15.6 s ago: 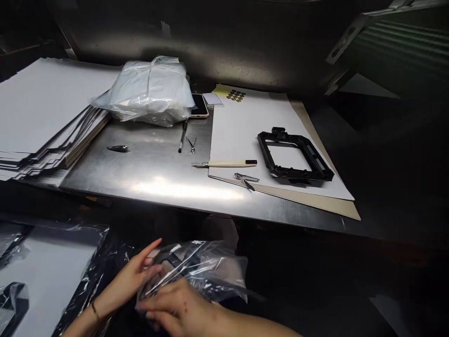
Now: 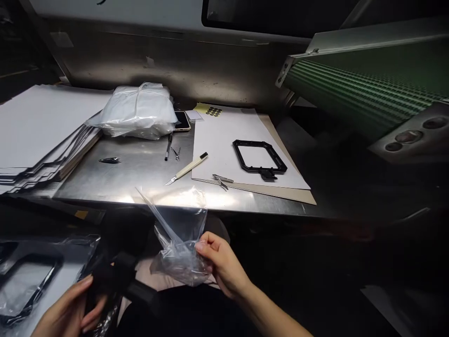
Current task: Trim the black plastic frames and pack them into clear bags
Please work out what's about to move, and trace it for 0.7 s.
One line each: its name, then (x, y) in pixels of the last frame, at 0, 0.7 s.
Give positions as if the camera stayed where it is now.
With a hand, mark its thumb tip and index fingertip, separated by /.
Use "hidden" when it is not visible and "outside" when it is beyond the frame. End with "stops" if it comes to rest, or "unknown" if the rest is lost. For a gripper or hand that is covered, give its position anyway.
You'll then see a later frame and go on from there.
black plastic frame: (116, 286) (168, 283)
clear plastic bag: (179, 239) (184, 274)
left hand: (106, 275)/(116, 277) (149, 277)/(153, 259)
right hand: (194, 241)/(202, 250) (182, 314)/(185, 329)

